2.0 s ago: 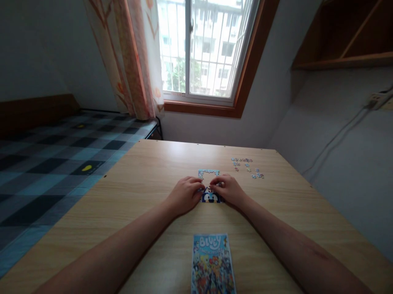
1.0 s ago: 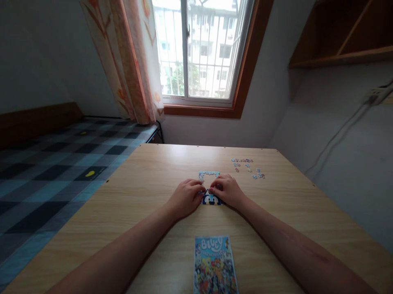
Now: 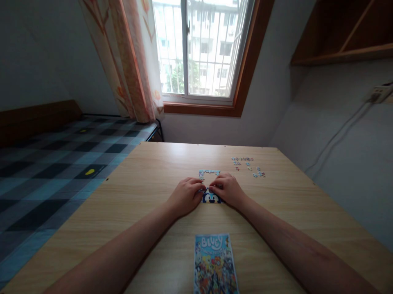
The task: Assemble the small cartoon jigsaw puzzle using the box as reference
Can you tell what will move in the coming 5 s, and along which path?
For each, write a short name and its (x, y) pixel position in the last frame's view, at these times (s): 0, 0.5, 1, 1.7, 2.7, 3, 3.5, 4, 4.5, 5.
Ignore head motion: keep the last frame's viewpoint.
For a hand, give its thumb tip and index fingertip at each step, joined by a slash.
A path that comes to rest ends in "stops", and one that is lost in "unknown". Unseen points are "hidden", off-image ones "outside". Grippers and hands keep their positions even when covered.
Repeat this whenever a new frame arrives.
small jigsaw piece: (208, 189) (212, 197) stops
left hand: (202, 192)/(207, 191) (202, 192)/(207, 191) (202, 192)/(207, 191) (206, 197)/(210, 185) (208, 200)/(210, 200) (203, 194)/(206, 182) (201, 192)/(202, 180) (200, 189)/(201, 181) stops
right hand: (210, 187)/(210, 189) (219, 178)/(212, 177) (219, 184)/(210, 187) (221, 180)/(213, 181) (273, 155)/(266, 154) (274, 161)/(268, 159) (277, 164)/(273, 160) (271, 164)/(265, 162) (261, 163)/(256, 159) (237, 162)/(233, 159)

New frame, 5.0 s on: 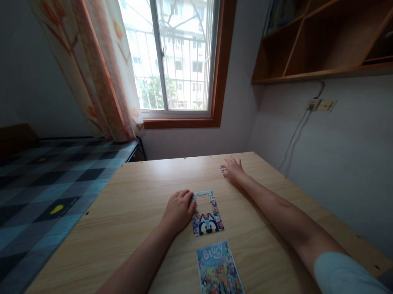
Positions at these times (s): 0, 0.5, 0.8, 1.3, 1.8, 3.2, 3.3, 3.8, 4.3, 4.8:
small jigsaw piece: hidden (217, 180) (222, 197) (220, 195) (215, 194) (207, 194) stops
right hand: (225, 170)/(221, 168) (219, 180)/(217, 182) (223, 199)/(224, 200) (221, 197)/(221, 196) (216, 196)/(216, 194) (208, 195)/(206, 196) (207, 195)/(206, 195) (208, 198)/(207, 196) (208, 197)/(206, 197) (212, 190)/(206, 189)

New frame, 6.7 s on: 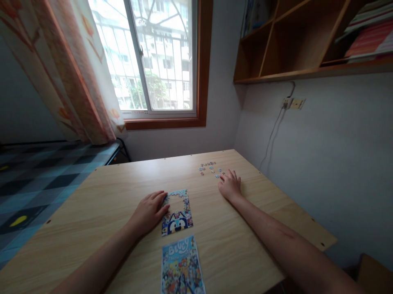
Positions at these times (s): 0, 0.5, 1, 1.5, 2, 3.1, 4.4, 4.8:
small jigsaw piece: (220, 178) (221, 180) (220, 183) (225, 187) (225, 195) (199, 197) (171, 199) (175, 196)
left hand: (168, 205)/(168, 195) (167, 204)/(168, 195) (167, 205)/(168, 196) (167, 205)/(169, 196) (168, 205)/(169, 196) (174, 204)/(178, 197) (174, 198)/(174, 199) (174, 195)/(175, 196)
right hand: (221, 182)/(220, 177) (221, 181)/(222, 171) (221, 185)/(221, 178) (228, 189)/(228, 186) (228, 195)/(226, 195) (200, 199)/(203, 197) (209, 194)/(203, 196) (209, 194)/(204, 196)

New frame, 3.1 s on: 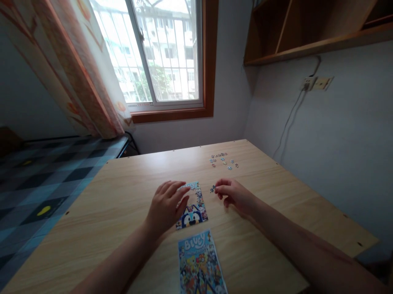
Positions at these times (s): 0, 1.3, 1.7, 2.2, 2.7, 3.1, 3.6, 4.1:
small jigsaw piece: (213, 189) (182, 191) (185, 189) (188, 190) stops
left hand: (186, 196)/(190, 190) (185, 190)/(186, 191) (185, 187)/(186, 188) (187, 190)/(188, 192) (187, 191)/(189, 193) (188, 191)/(190, 192) (186, 187)/(189, 188) (183, 185)/(184, 179)
right hand: (214, 192)/(216, 190) (223, 186)/(216, 188) (222, 186)/(217, 188) (222, 189)/(216, 193) stops

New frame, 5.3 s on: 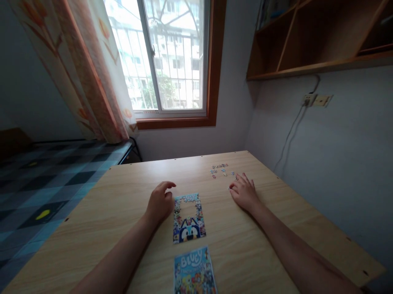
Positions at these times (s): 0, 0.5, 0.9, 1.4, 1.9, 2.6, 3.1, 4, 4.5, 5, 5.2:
small jigsaw piece: (231, 187) (231, 192) (231, 199) (230, 201) (195, 199) (182, 202) stops
left hand: (168, 194)/(175, 187) (164, 190)/(168, 185) (165, 189)/(168, 185) (162, 196)/(166, 190) (176, 203)/(180, 199) (175, 204)/(180, 201) (176, 206)/(181, 202) (176, 205)/(181, 202) (176, 205)/(183, 203) (172, 202)/(180, 197) (173, 203)/(181, 197)
right hand: (232, 190)/(230, 186) (232, 194)/(230, 194) (233, 202)/(231, 200) (230, 201)/(230, 201) (193, 199)/(196, 199) (185, 203)/(184, 202) (187, 202)/(183, 203) (189, 199)/(183, 201) (192, 198)/(185, 202) (197, 192)/(186, 186) (198, 191)/(188, 185)

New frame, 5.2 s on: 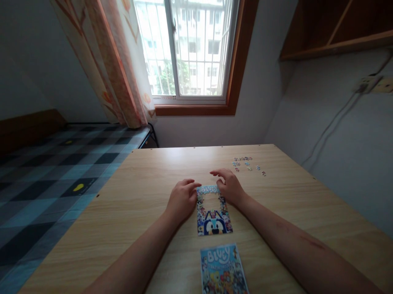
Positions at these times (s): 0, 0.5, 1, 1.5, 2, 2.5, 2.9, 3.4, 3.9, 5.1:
small jigsaw piece: (235, 164) (235, 164) (235, 164) (235, 164) (235, 164) (232, 165) (231, 166) (230, 174) (227, 177) (206, 193)
right hand: (220, 181)/(209, 174) (222, 178)/(212, 173) (220, 176)/(213, 176) (219, 179)/(213, 180) (216, 182)/(211, 185) (230, 171)/(233, 159) (230, 172)/(229, 171) (231, 173)/(231, 174) (230, 177)/(230, 177) (208, 194)/(205, 195)

